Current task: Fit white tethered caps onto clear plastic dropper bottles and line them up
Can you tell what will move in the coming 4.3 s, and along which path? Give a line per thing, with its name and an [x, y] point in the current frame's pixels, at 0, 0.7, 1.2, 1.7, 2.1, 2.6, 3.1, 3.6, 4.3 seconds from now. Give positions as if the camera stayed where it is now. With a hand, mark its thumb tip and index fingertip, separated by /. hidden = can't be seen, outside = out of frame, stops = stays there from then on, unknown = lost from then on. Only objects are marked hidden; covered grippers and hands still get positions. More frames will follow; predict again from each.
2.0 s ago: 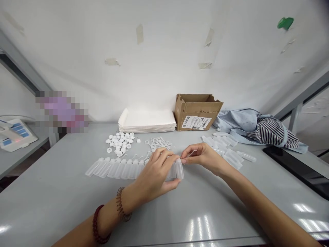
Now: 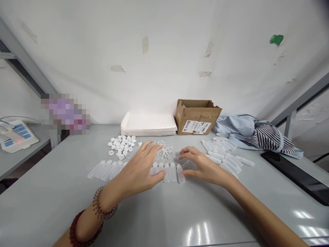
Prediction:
clear plastic dropper bottle: [213, 159] [213, 159] [213, 159] [213, 159] [212, 159] [212, 158] [181, 154] [183, 162] [180, 162]
white tethered cap: hidden hidden hidden hidden hidden [143, 142] [171, 151] [176, 159] [174, 158]
left hand: [162, 170]/[164, 149] [169, 169]/[173, 150] [158, 157]/[169, 155] [131, 135]/[134, 125] [149, 146]/[148, 152] [147, 129]/[148, 132] [173, 149]/[173, 153] [177, 156]/[179, 160] [175, 156]/[175, 159]
right hand: [181, 175]/[178, 162] [178, 188]/[172, 167] [177, 171]/[176, 161] [191, 148]/[188, 151] [208, 152]/[205, 146] [219, 160]/[210, 160] [188, 157]/[185, 152] [181, 165]/[180, 159] [183, 164]/[182, 164]

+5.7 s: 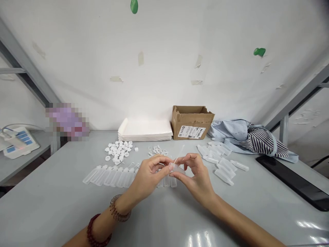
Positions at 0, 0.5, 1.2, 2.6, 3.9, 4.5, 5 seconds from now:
clear plastic dropper bottle: [178, 169] [175, 164] [178, 170] [179, 173] [179, 178] stops
white tethered cap: [172, 166] [172, 159] [175, 162] [178, 164] [177, 169] stops
left hand: [173, 165]/[176, 165] [173, 170]/[173, 157] [176, 174]/[177, 158] [177, 175]/[179, 161] [178, 186]/[178, 174] [182, 187]/[179, 174] [182, 185]/[177, 166]
right hand: [171, 170]/[183, 162] [176, 164]/[185, 166] [181, 160]/[178, 154] [188, 156]/[186, 159] [190, 170]/[184, 177] [188, 171]/[181, 175] [187, 169]/[181, 172]

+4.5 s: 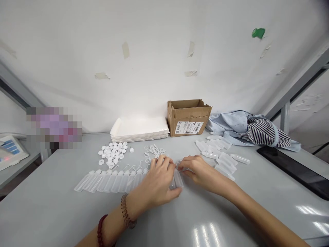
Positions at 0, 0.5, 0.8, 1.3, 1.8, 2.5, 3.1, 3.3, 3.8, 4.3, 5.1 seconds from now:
clear plastic dropper bottle: [210, 154] [210, 154] [210, 154] [210, 154] [210, 154] [210, 154] [208, 155] [208, 155] [197, 156] [172, 173] [169, 176]
white tethered cap: hidden hidden hidden [129, 182] [129, 178] [129, 171] [148, 164] [151, 165] [155, 163] [166, 171] [166, 174]
left hand: [180, 188]/[177, 174] [180, 186]/[174, 166] [130, 159]/[126, 169] [125, 185]/[124, 187] [127, 180]/[124, 183] [130, 173]/[124, 178] [151, 163]/[150, 169] [154, 163]/[154, 168] [156, 163]/[157, 168] [166, 173]/[165, 168] [170, 176]/[168, 176]
right hand: [186, 170]/[179, 174] [185, 168]/[179, 172] [202, 147]/[199, 149] [204, 144]/[203, 147] [205, 143]/[205, 146] [207, 144]/[206, 146] [211, 154]/[207, 154] [212, 155]/[207, 154] [194, 158]/[192, 155] [172, 176]/[167, 172] [171, 178]/[169, 164]

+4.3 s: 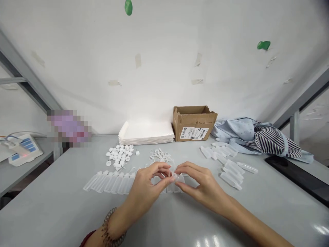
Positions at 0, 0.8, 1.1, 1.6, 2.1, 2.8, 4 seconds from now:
clear plastic dropper bottle: [178, 178] [176, 181] [173, 181] [179, 174] [189, 172] [195, 179] [189, 183]
white tethered cap: [173, 176] [173, 179] [171, 178] [176, 167] [185, 163] [191, 169] [186, 173]
left hand: [173, 177]/[171, 172] [177, 181]/[175, 180] [174, 183]/[174, 179] [174, 183]/[177, 168] [186, 178]/[189, 159] [195, 186]/[197, 170] [192, 191]/[188, 179]
right hand: [178, 181]/[174, 176] [177, 183]/[177, 169] [176, 183]/[171, 175] [181, 173]/[178, 167] [186, 166]/[191, 167] [200, 169]/[197, 178] [196, 173]/[190, 176]

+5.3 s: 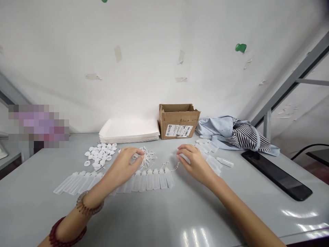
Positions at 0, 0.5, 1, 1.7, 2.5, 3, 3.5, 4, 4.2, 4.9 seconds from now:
clear plastic dropper bottle: [188, 149] [188, 149] [188, 149] [188, 149] [188, 149] [175, 154] [165, 164] [165, 166] [163, 169] [166, 170]
white tethered cap: hidden hidden [135, 160] [137, 160] [137, 145] [144, 150] [159, 164] [160, 165] [158, 167] [159, 168]
left hand: [143, 155]/[144, 157] [136, 159]/[137, 162] [136, 160]/[137, 167] [137, 159]/[137, 164] [139, 146]/[136, 145] [146, 150]/[143, 151] [159, 163]/[158, 165] [158, 165]/[159, 166] [156, 167]/[156, 166] [160, 168]/[160, 168]
right hand: [180, 156]/[176, 156] [189, 151]/[184, 148] [191, 150]/[185, 149] [192, 151]/[189, 148] [192, 151]/[188, 147] [178, 158]/[175, 152] [171, 169]/[168, 163] [171, 172]/[168, 171] [168, 172]/[166, 175] [169, 174]/[167, 178]

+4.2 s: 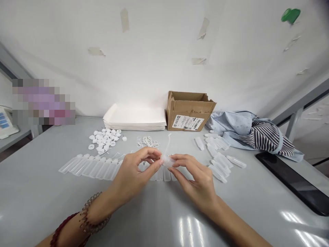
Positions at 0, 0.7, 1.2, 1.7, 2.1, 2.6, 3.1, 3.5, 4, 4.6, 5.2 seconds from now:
clear plastic dropper bottle: [169, 162] [172, 164] [174, 168] [179, 160] [183, 156] [185, 159] [183, 168] [182, 170] [181, 170] [184, 169] [181, 169]
white tethered cap: [163, 159] [164, 160] [168, 161] [178, 150] [183, 146] [183, 148] [181, 158] stops
left hand: [162, 159]/[162, 158] [166, 161]/[166, 161] [167, 160]/[168, 162] [175, 165]/[182, 147] [183, 160]/[190, 145] [182, 164]/[185, 150] [182, 172]/[182, 159] [181, 175]/[179, 166] [182, 173]/[178, 166] [181, 172]/[181, 164] [180, 172]/[178, 167]
right hand: [174, 166]/[172, 169] [175, 169]/[173, 173] [170, 171]/[172, 165] [176, 163]/[176, 158] [178, 156]/[181, 153] [197, 141]/[199, 150] [193, 155]/[196, 158] [197, 156]/[196, 160] [198, 158]/[193, 160] [182, 157]/[181, 155] [187, 158]/[179, 159]

